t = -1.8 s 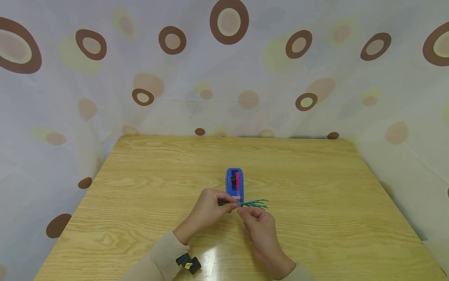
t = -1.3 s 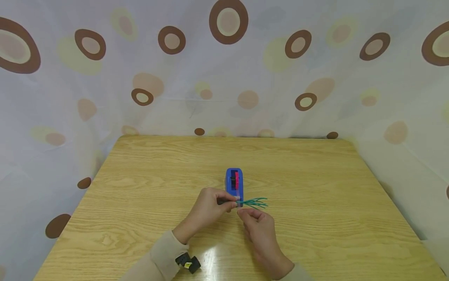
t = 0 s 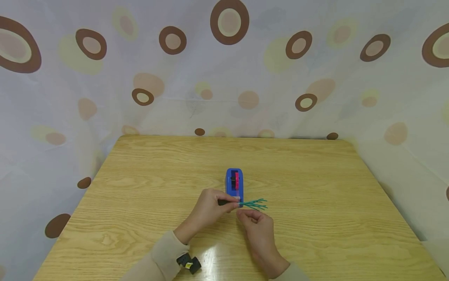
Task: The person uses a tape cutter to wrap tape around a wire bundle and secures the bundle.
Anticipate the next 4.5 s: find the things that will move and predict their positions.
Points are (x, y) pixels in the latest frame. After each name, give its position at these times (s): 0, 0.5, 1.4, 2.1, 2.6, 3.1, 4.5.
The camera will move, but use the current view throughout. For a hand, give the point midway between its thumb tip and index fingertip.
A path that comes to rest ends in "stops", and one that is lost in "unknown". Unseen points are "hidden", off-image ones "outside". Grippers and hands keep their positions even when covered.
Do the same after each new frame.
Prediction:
right hand: (242, 208) (244, 207) (248, 198) (247, 197) (249, 192) (246, 195) (241, 202)

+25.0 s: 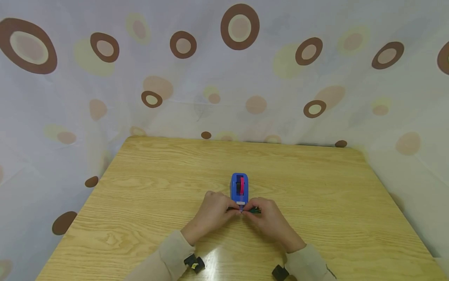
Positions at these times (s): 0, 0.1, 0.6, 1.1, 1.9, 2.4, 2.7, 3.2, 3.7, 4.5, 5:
left hand: (246, 209) (245, 209) (244, 209) (245, 208) (245, 208) (246, 205) (244, 200) stops

